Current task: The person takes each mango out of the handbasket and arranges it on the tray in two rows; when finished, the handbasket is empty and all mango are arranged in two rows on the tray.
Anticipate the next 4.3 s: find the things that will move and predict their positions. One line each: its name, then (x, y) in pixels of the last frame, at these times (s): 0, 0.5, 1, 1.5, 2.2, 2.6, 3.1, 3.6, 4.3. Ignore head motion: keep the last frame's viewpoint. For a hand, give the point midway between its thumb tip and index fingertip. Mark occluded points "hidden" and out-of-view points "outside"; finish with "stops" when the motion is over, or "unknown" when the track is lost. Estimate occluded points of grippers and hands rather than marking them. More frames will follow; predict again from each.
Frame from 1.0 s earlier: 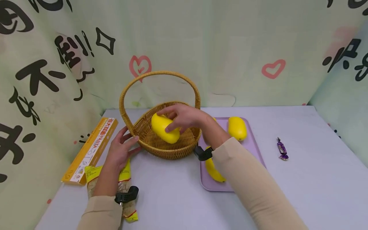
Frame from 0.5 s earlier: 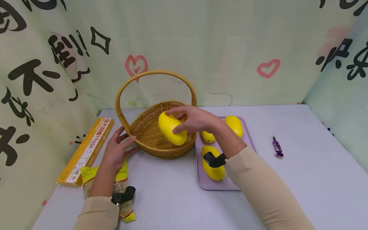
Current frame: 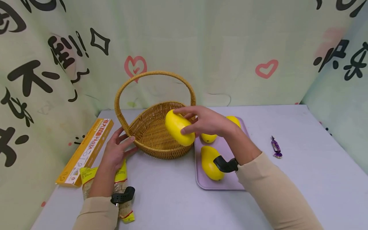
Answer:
yellow mango: (179, 128) (188, 129) (199, 135) (215, 139) (231, 149) (235, 156) (240, 162) stops
right hand: (183, 122) (192, 124) (203, 130) (219, 134) (234, 143) (238, 149) (242, 155) (244, 154) (245, 153)

